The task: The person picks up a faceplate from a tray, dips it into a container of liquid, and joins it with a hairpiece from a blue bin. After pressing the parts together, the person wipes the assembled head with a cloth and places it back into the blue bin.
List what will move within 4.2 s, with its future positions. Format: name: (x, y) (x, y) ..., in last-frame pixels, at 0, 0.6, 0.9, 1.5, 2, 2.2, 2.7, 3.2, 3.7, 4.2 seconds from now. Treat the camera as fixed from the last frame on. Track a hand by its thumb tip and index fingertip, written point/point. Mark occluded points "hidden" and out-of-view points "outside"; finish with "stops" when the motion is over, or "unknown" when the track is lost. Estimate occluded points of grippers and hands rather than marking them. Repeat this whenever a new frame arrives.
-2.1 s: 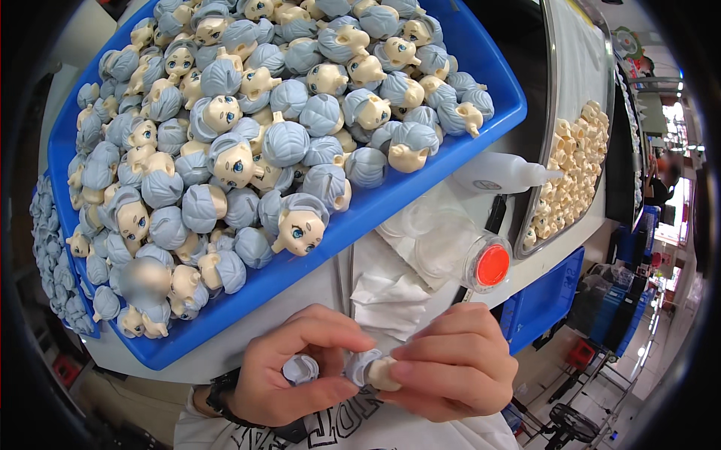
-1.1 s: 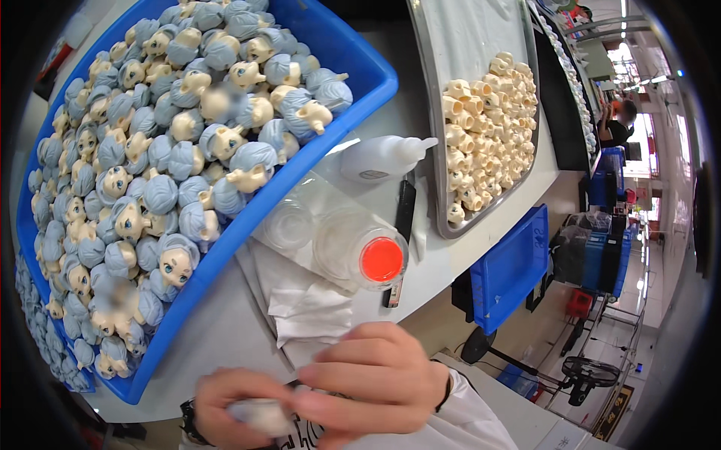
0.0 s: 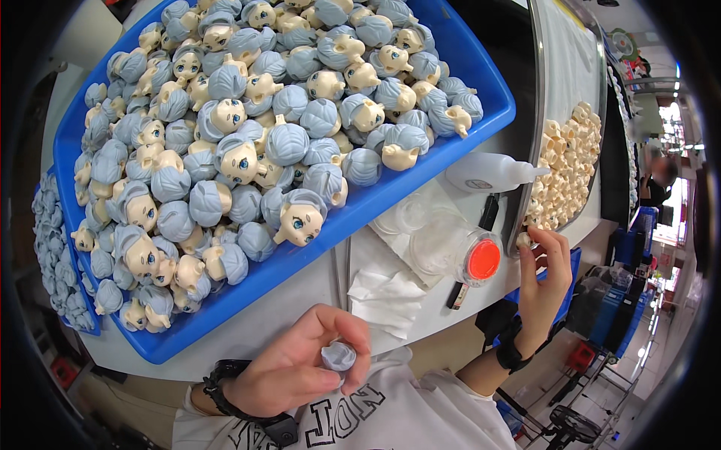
light blue doll hairpiece: (338, 355) (334, 374) (344, 376) (348, 359) (357, 359) (360, 362) (358, 373) (356, 401) (278, 341) (195, 246)
cream doll faceplate: (524, 240) (517, 306) (498, 274) (494, 273) (420, 390) (388, 372) (370, 369) (365, 392) hidden hidden
light blue doll hairpiece: (336, 380) (319, 374) (310, 370) (306, 359) (309, 354) (309, 356) (312, 359) (315, 371) (284, 367) hidden
left hand: (336, 378)/(360, 336) (336, 379)/(368, 358) (351, 414)/(369, 364) (327, 365)/(364, 333) (352, 379)/(366, 330) (354, 384)/(369, 334) (351, 380)/(355, 313) (357, 411)/(352, 368) (226, 340)/(271, 324) (331, 399)/(352, 364)
right hand: (527, 247)/(534, 232) (502, 324)/(548, 291) (478, 294)/(516, 258) (476, 291)/(506, 259) (408, 393)/(438, 375) (368, 386)/(401, 363) (350, 384)/(365, 338) (348, 397)/(371, 374) (531, 248)/(552, 236) (538, 243)/(549, 243)

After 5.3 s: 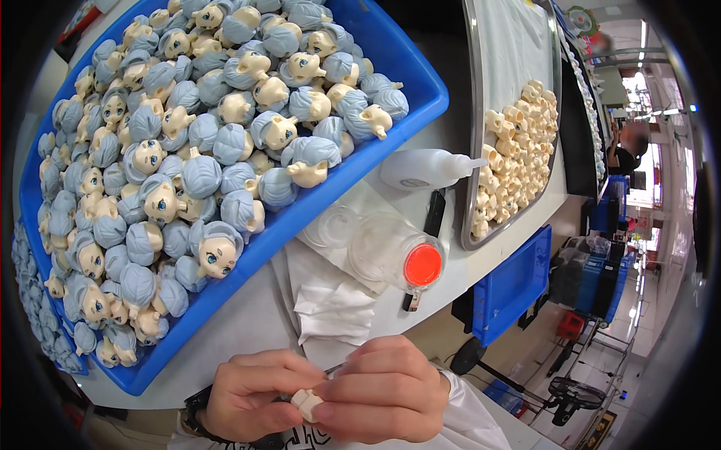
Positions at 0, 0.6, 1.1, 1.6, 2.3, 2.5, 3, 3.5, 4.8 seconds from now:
light blue doll hairpiece: hidden (302, 386) (302, 379) (314, 370) (315, 380) (342, 400) (38, 261) hidden hidden
cream doll faceplate: (306, 404) (445, 281) (445, 278) (351, 389) (329, 382) (356, 399) (26, 259) hidden hidden
left hand: (296, 418)/(325, 389) (296, 401)/(294, 358) (299, 400)/(295, 353) (291, 385)/(308, 340) (312, 400)/(315, 358) (339, 408)/(343, 381) unknown
right hand: (314, 410)/(314, 401) (446, 300)/(452, 261) (443, 297)/(457, 270) (353, 386)/(367, 387) (311, 387)/(317, 360) (325, 423)/(340, 381) (422, 434)/(427, 351) (382, 429)/(367, 392) (322, 437)/(314, 417)

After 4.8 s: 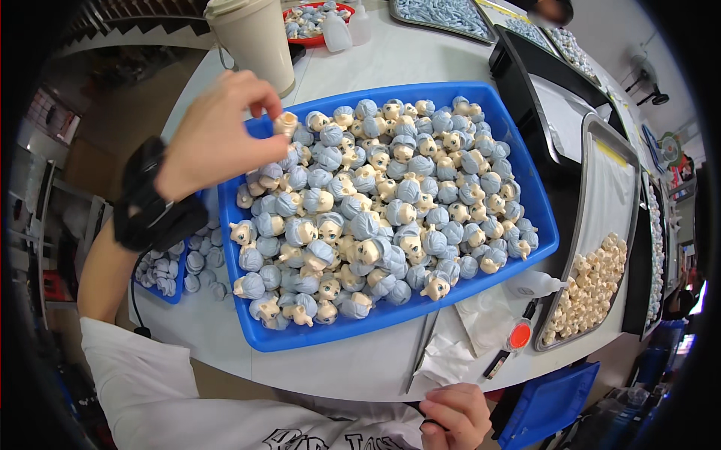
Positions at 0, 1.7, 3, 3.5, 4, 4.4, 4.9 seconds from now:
cream doll faceplate: (286, 124) (359, 395) (435, 400) (442, 405) (439, 405) (410, 392) (422, 397)
light blue doll hairpiece: hidden (395, 414) (443, 401) (436, 411) (436, 414) (407, 403) (412, 406)
white wiping cloth: (446, 360) (446, 360) (446, 360) (446, 360) (446, 360) (446, 360) (428, 402)
left hand: (277, 139)/(266, 119) (350, 410)/(342, 375) (421, 421)/(432, 385) (439, 406)/(448, 385) (434, 425)/(441, 398) (419, 409)/(415, 392) (421, 421)/(430, 387)
right hand: (424, 424)/(432, 404) (399, 434)/(392, 391) (441, 404)/(454, 395) (423, 414)/(457, 398) (415, 429)/(440, 390) (441, 393)/(471, 361) (431, 417)/(440, 416)

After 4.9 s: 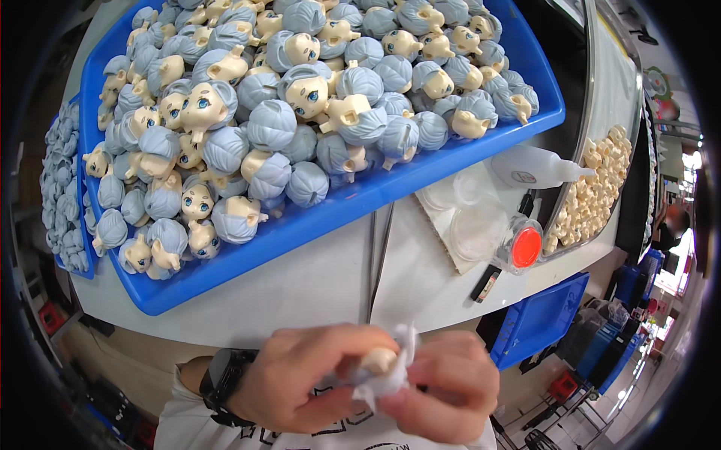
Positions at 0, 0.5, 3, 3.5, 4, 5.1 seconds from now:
white wiping cloth: (389, 371) (433, 356) (437, 260) stops
left hand: (381, 400)/(389, 344) (372, 402)/(376, 332) outside outside (133, 436)/(117, 422) (174, 272)/(133, 196)
right hand: (399, 387)/(408, 399) (431, 373)/(433, 375) unknown

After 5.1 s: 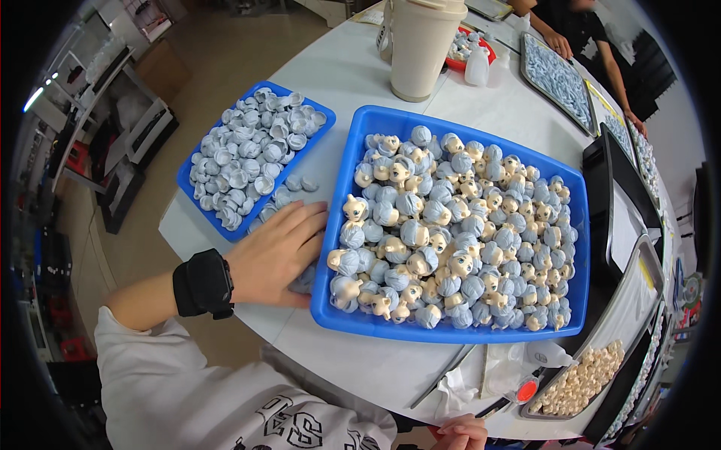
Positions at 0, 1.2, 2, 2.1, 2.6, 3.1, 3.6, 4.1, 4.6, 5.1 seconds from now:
small blue tray of hairpieces: (255, 155) (255, 155) (267, 173) (267, 173) (271, 178) (272, 172) (283, 141) (276, 123) stops
left hand: (314, 297)/(330, 232) (182, 104)/(208, 108) (190, 126)/(224, 124) (190, 127)/(223, 125) (199, 166)/(211, 162) (207, 153)/(215, 153) (226, 111)/(230, 120) (222, 152)/(221, 130) (334, 225)/(332, 182) (338, 219)/(345, 179)
right hand: (467, 435)/(460, 428) (439, 435)/(436, 424) (429, 434)/(427, 423) (427, 431)/(425, 422) (401, 427)/(403, 417) (393, 420)/(391, 413) (399, 424)/(400, 415) (418, 438)/(420, 426) (422, 435)/(422, 424) (434, 431)/(433, 422)

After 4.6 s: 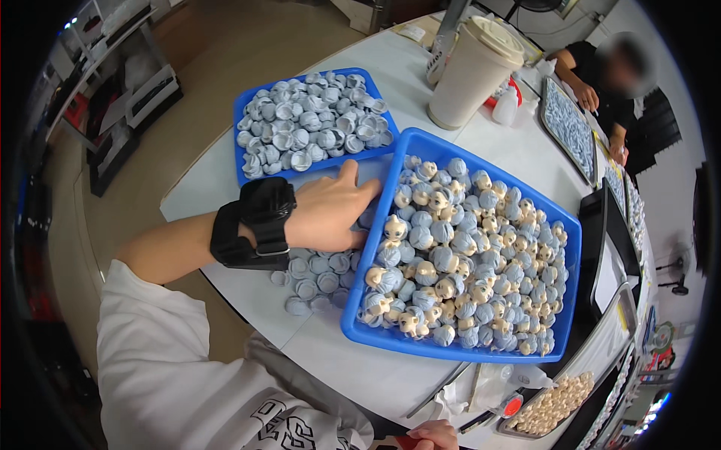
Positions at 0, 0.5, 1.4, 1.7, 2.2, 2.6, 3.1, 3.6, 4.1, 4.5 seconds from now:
handful of light blue hairpieces: (366, 216) (358, 207) (342, 196) (319, 188) (432, 409) (434, 410) (436, 406) (443, 416) (421, 425) (428, 423)
cream doll faceplate: hidden hidden hidden hidden hidden (509, 424) (508, 426) (508, 447) (458, 426) (451, 426)
left hand: (360, 236)/(364, 193) (366, 232)/(378, 193) (353, 205)/(358, 188) (339, 196)/(338, 182) (438, 401)/(440, 403) (439, 400)/(446, 398) (445, 402)/(441, 405) (451, 406)/(444, 413) (428, 414)/(428, 421) (433, 412)/(435, 420)
right hand: (429, 440)/(426, 431) (437, 437)/(434, 429) (432, 435)/(430, 430) (430, 434)/(428, 430) (406, 428)/(441, 420) (508, 434)/(516, 434) (504, 427)/(511, 430) (505, 443)/(512, 445) (441, 430)/(468, 418) (441, 430)/(459, 422)

